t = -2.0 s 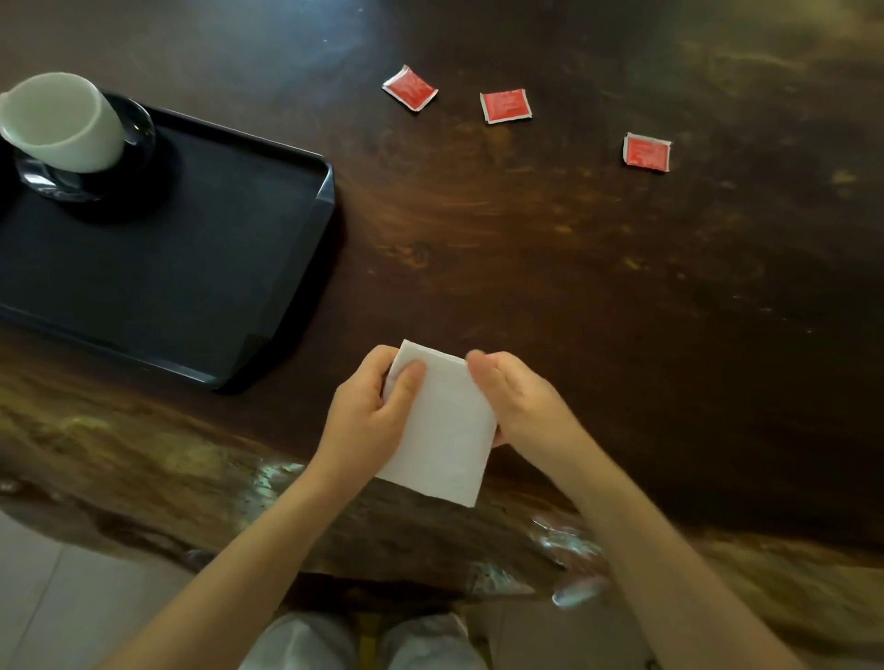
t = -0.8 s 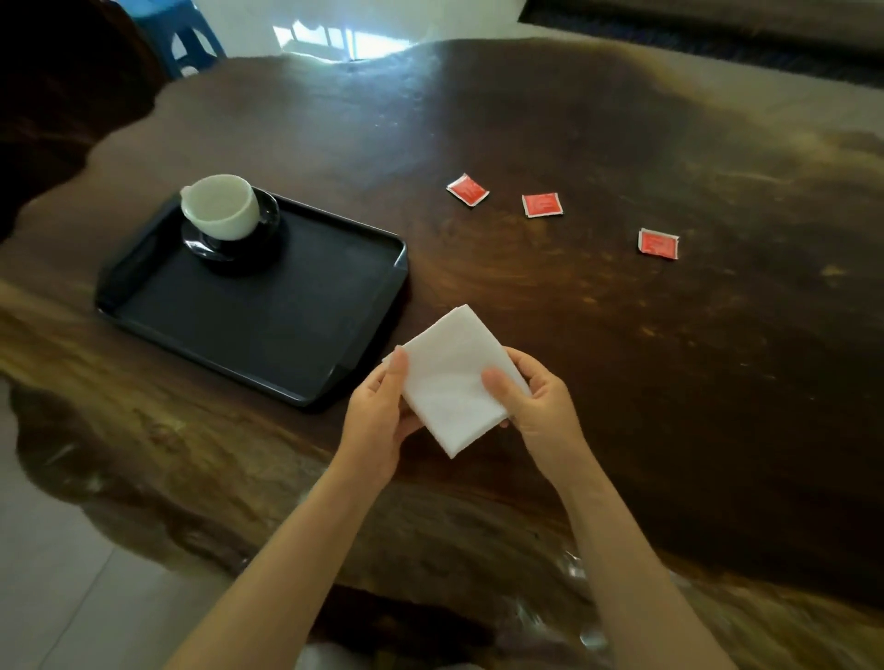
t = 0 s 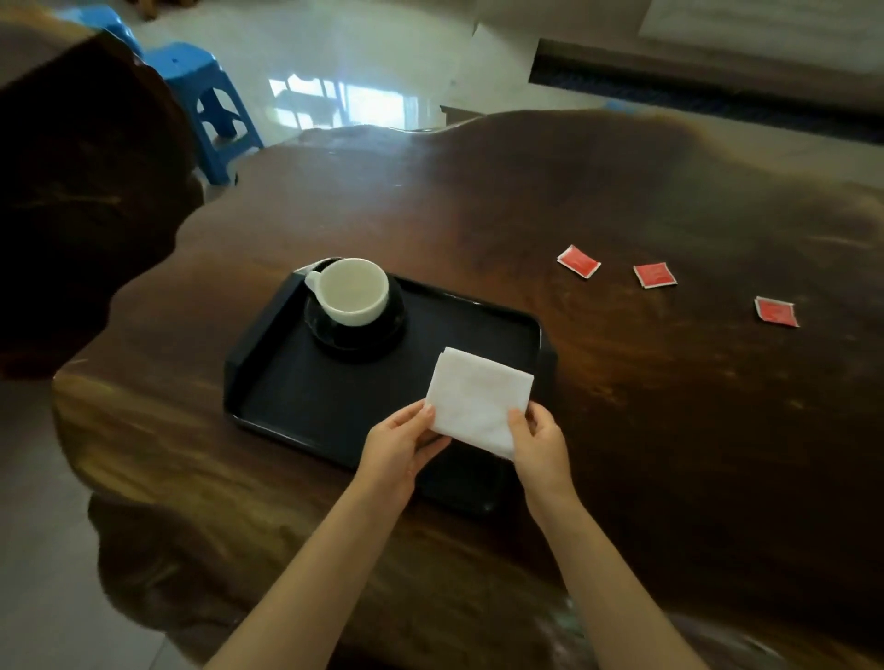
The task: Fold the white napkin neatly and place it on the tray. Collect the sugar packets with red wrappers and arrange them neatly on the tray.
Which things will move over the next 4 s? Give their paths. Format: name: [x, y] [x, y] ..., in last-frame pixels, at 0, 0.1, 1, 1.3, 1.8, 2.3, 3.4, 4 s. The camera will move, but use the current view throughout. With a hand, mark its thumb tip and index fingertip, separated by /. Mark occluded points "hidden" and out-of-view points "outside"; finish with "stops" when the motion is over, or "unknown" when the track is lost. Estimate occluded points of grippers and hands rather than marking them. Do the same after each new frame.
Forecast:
white folded napkin: [478, 401] [453, 384] [464, 353] [463, 351] [450, 352] stops
red sugar packet: [655, 275] [655, 275] [655, 275] [655, 275] [655, 275] [655, 275] [668, 314] [640, 354]
red sugar packet: [776, 312] [776, 312] [776, 312] [776, 312] [776, 312] [776, 312] [761, 320] [691, 348]
left hand: [435, 408]/[438, 402] [411, 387]/[415, 380] [421, 352]/[424, 344] [421, 351]/[423, 347] [527, 328]/[527, 309] [635, 296]/[628, 275] [673, 323]/[659, 291] [645, 368]/[639, 336]
right hand: [511, 402]/[515, 393] [470, 400]/[495, 384] [482, 377]/[506, 359] [480, 375]/[509, 357] [595, 360]/[604, 343] [749, 340]/[753, 326] [758, 333]/[770, 316] [709, 348]/[699, 337]

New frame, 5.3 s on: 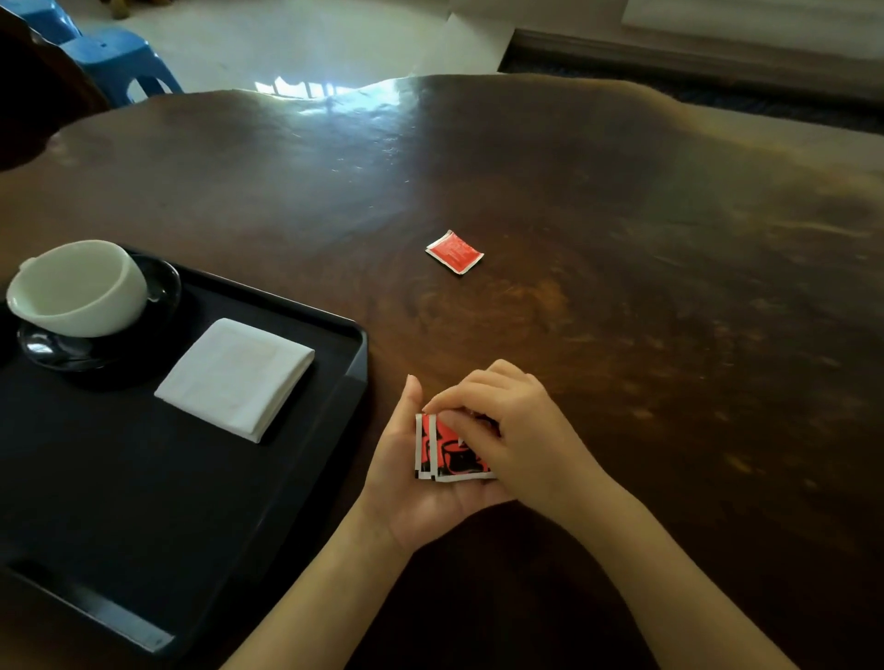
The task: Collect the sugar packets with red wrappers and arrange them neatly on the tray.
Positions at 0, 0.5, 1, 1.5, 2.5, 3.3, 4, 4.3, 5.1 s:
red sugar packet: [454, 251] [454, 251] [454, 251] [453, 273] [351, 472] outside [31, 440] [91, 454] [88, 456]
red sugar packet: [427, 448] [417, 448] [412, 426] [419, 431] [343, 516] [115, 465] outside [21, 439] [29, 443]
red sugar packet: [463, 450] [459, 448] [413, 409] [418, 415] [348, 500] [132, 463] [14, 442] [80, 450] [74, 451]
left hand: [421, 378]/[516, 403] [405, 376]/[501, 413] [403, 371]/[446, 366] [405, 382]/[453, 377] [307, 427]/[411, 427] outside outside/[13, 389] [25, 421]/[42, 386] [25, 463]/[56, 399]
right hand: [439, 408]/[423, 398] [450, 472]/[437, 395] [468, 291]/[478, 257] [459, 285]/[468, 286] [356, 430]/[338, 397] outside [16, 444]/[32, 422] [83, 453]/[105, 436] [76, 460]/[110, 437]

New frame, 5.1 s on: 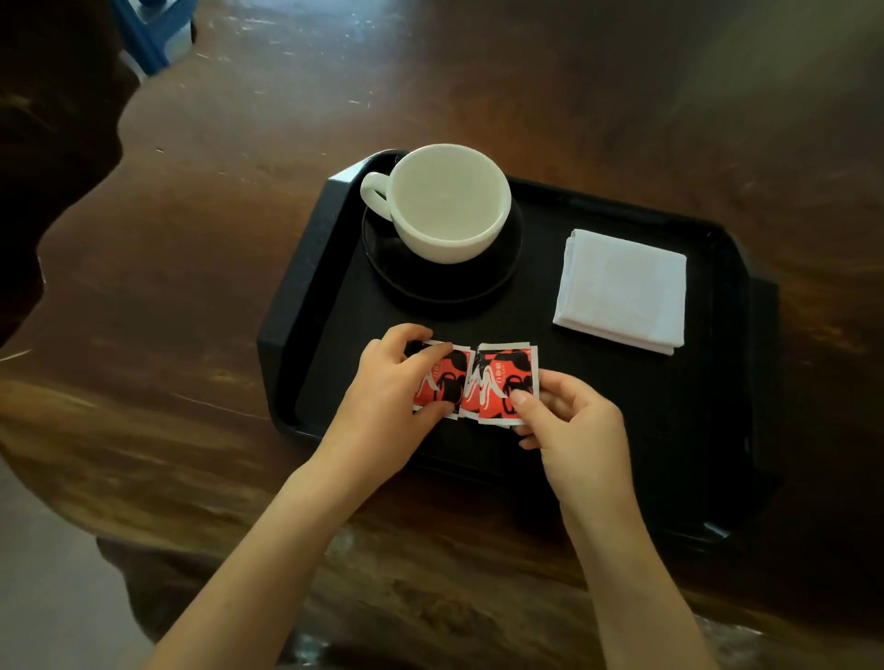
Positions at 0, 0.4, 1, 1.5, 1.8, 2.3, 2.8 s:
red sugar packet: [504, 385] [498, 385] [538, 393] [532, 399] stops
left hand: [450, 399]/[448, 333] [452, 401]/[454, 332] [485, 430]/[487, 327] [472, 422]/[490, 336] [471, 422]/[488, 329] [446, 418]/[458, 325] [442, 421]/[456, 329]
right hand: [516, 390]/[522, 365] [505, 384]/[520, 353] [535, 400]/[565, 355] [502, 433]/[534, 349] [497, 438]/[526, 347] [498, 434]/[514, 347] [497, 433]/[515, 351]

